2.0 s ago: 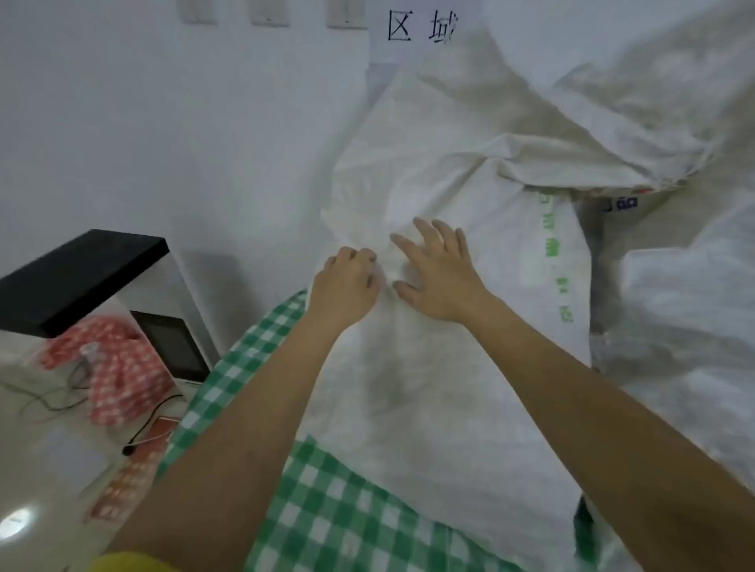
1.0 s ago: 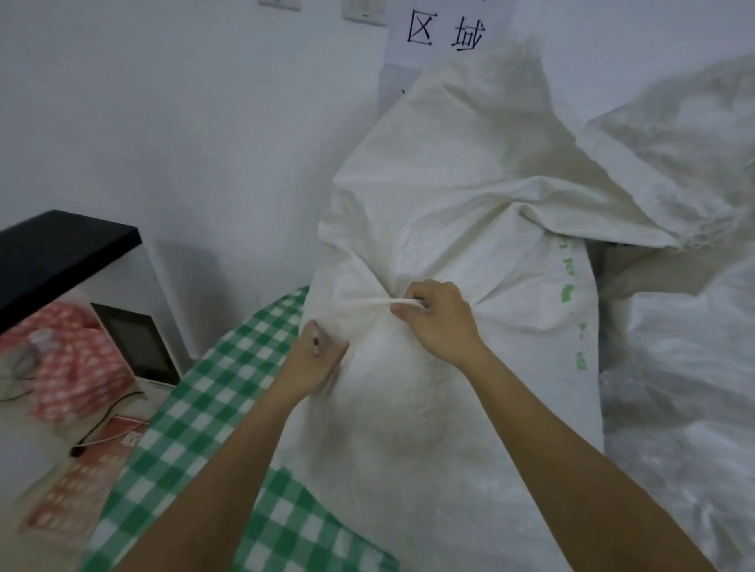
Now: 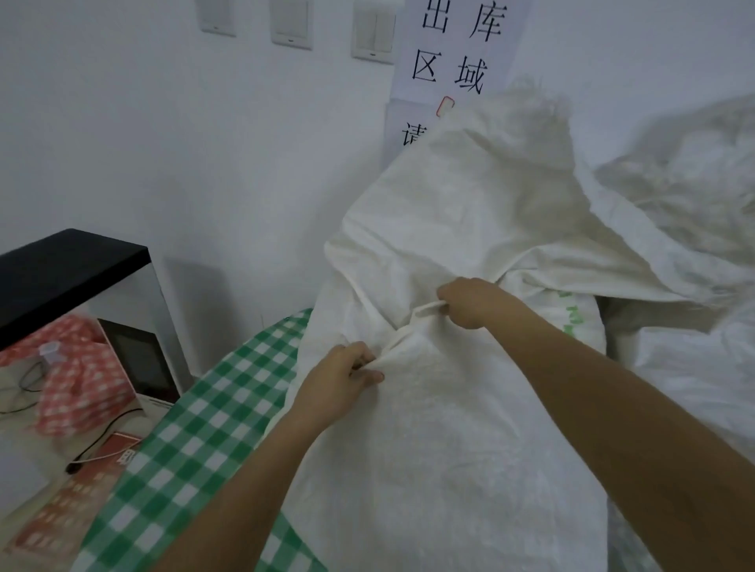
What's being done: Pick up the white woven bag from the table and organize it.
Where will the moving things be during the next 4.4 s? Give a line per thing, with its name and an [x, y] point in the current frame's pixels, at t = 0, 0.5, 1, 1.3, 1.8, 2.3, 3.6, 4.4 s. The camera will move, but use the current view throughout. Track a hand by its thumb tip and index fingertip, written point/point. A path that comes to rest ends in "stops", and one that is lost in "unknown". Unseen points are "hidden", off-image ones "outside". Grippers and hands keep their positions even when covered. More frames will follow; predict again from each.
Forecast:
white woven bag with green print: [460, 348] [447, 322] [415, 363] [403, 398] [349, 424] [351, 445] [297, 431] [322, 189]
left hand: [382, 371]/[375, 369] [344, 287]/[343, 295] [349, 215]/[365, 213] [369, 266]/[379, 262] [280, 331]/[264, 306] [313, 368]/[300, 327] [219, 292]/[212, 308] outside
right hand: [444, 301]/[443, 302] [495, 215]/[483, 213] [480, 287]/[477, 257] [365, 311]/[384, 253] [353, 314]/[378, 323] [326, 334]/[346, 311] [351, 309]/[351, 317] [429, 120]/[425, 130]

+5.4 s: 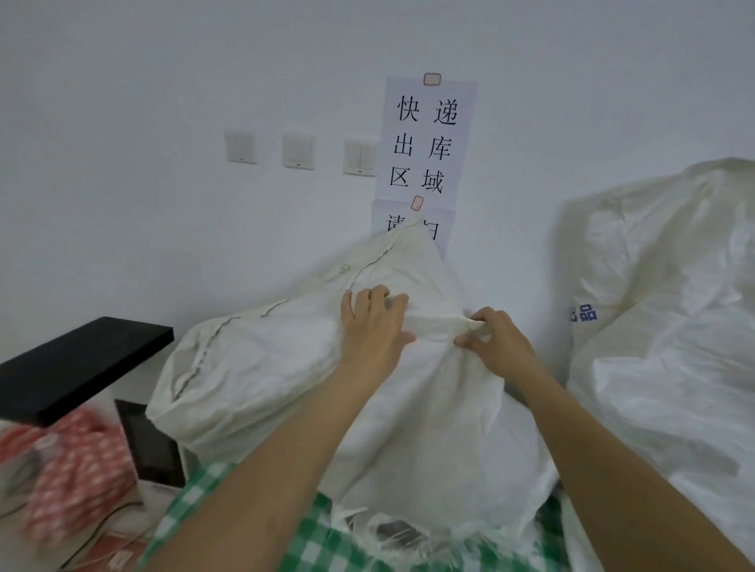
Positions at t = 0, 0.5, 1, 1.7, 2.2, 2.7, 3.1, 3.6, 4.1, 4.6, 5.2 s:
white woven bag with green print: [395, 395] [385, 403] [369, 410] [359, 406] [359, 400] [361, 398] [363, 398] [365, 387] [367, 381] [435, 336] [430, 409]
left hand: [408, 347]/[394, 311] [398, 345]/[392, 356] [397, 370]/[375, 385] [372, 362]/[354, 349] [355, 367]/[355, 369] [353, 357]/[350, 363] [336, 364]/[341, 352] [317, 323]/[318, 315] [332, 294]/[335, 298] [421, 210]/[424, 218] [413, 319]/[416, 319]
right hand: [455, 336]/[470, 324] [432, 294]/[441, 288] [421, 341]/[429, 350] [409, 340]/[435, 323] [408, 331]/[411, 333] [411, 336]/[411, 328] [377, 345]/[402, 315] [399, 299]/[400, 305] [393, 277]/[388, 277] [487, 238]/[477, 237] [461, 366]/[501, 338]

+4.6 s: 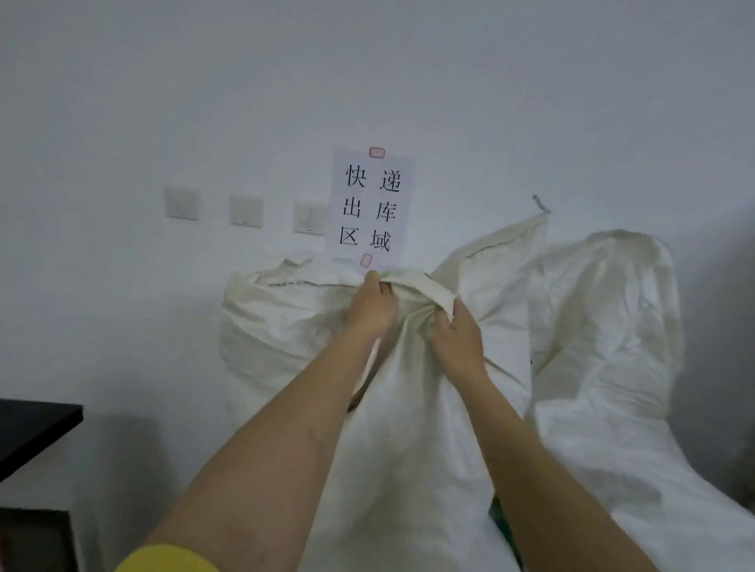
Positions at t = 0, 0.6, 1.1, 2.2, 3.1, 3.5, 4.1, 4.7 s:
white woven bag with green print: [401, 407] [398, 485] [395, 474] [400, 473] [395, 468] [395, 454] [402, 448] [408, 410]
left hand: [381, 283]/[384, 289] [376, 388]/[379, 386] [379, 386]/[382, 388] [364, 336]/[373, 330] [370, 345]/[359, 341] [349, 374]/[342, 361] [355, 362]/[357, 361] [379, 312]/[388, 291]
right hand: [444, 310]/[434, 308] [426, 435]/[461, 402] [458, 422]/[465, 410] [459, 371]/[456, 364] [471, 414]/[478, 396] [444, 389]/[462, 370] [455, 362]/[454, 362] [449, 329]/[451, 312]

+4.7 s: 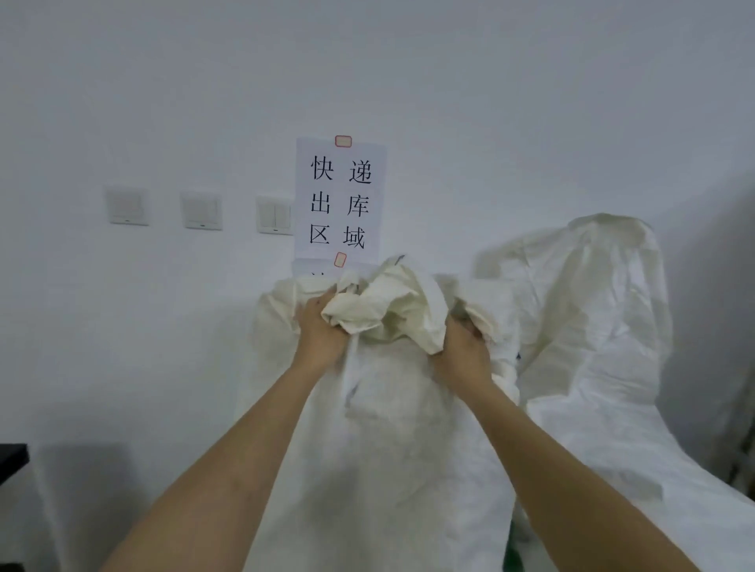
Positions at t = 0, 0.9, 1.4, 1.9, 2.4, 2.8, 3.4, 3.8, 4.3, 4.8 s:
white woven bag with green print: [389, 425] [377, 423] [372, 421] [369, 434] [371, 445] [360, 459] [362, 459] [366, 450] [364, 452] [374, 453]
left hand: [350, 317]/[359, 293] [330, 311]/[342, 296] [365, 316]/[348, 274] [401, 327]/[388, 313] [367, 324]/[365, 342] [371, 315]/[347, 331] [348, 398]/[336, 331] [342, 365]/[332, 333] [339, 397]/[318, 363] [351, 374]/[330, 363]
right hand: [429, 331]/[430, 311] [425, 331]/[423, 321] [419, 312]/[416, 311] [392, 289]/[385, 313] [392, 373]/[412, 314] [378, 371]/[407, 355] [394, 340]/[426, 363] [393, 360]/[423, 361] [395, 356]/[412, 354] [390, 365]/[398, 357]

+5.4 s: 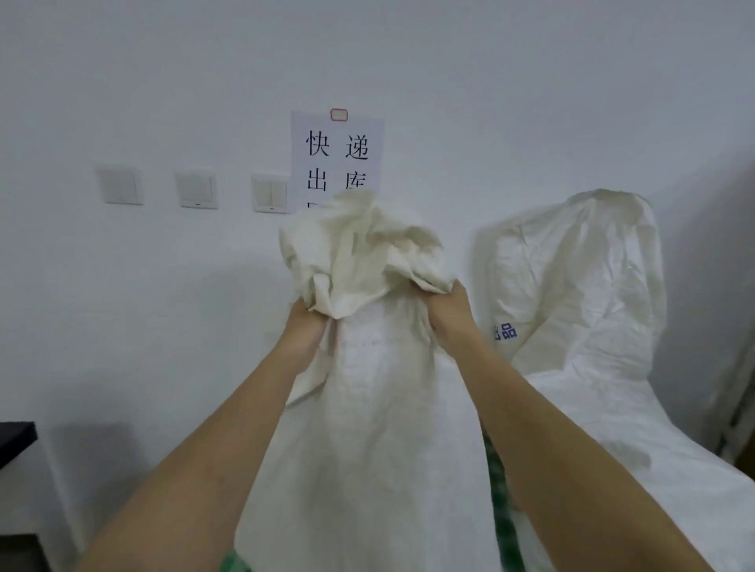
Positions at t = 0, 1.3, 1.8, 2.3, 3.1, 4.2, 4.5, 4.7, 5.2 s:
white woven bag with green print: [372, 395] [366, 357] [369, 361] [374, 360] [370, 360] [367, 371] [370, 375] [376, 383] [372, 386]
left hand: [336, 294]/[337, 290] [348, 252]/[345, 246] [355, 253]/[345, 252] [350, 252]/[340, 251] [338, 235]/[335, 245] [323, 245]/[301, 264] [316, 268]/[313, 274] [329, 292]/[334, 311] [313, 303]/[302, 323]
right hand: [418, 287]/[420, 275] [408, 252]/[410, 257] [415, 247]/[419, 258] [420, 249]/[420, 262] [413, 248]/[421, 265] [428, 272]/[430, 310] [429, 276]/[440, 303] [431, 281]/[442, 299] [431, 312]/[433, 280]

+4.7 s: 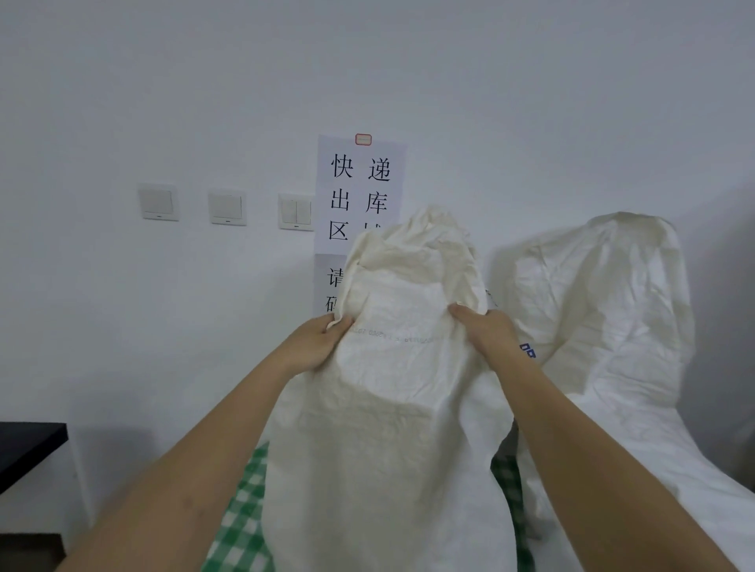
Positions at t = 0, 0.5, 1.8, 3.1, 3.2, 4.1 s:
white woven bag with green print: [395, 401] [390, 404] [401, 400] [382, 368] [383, 350] [375, 397]
left hand: [352, 310]/[355, 329] [335, 320]/[324, 339] [364, 264]/[373, 277] [342, 237]/[348, 251] [339, 221]/[343, 227] [321, 274]/[304, 290]
right hand: [451, 302]/[462, 320] [451, 332]/[453, 301] [459, 289]/[459, 299] [437, 258]/[449, 266] [446, 230]/[451, 238] [434, 295]/[456, 314]

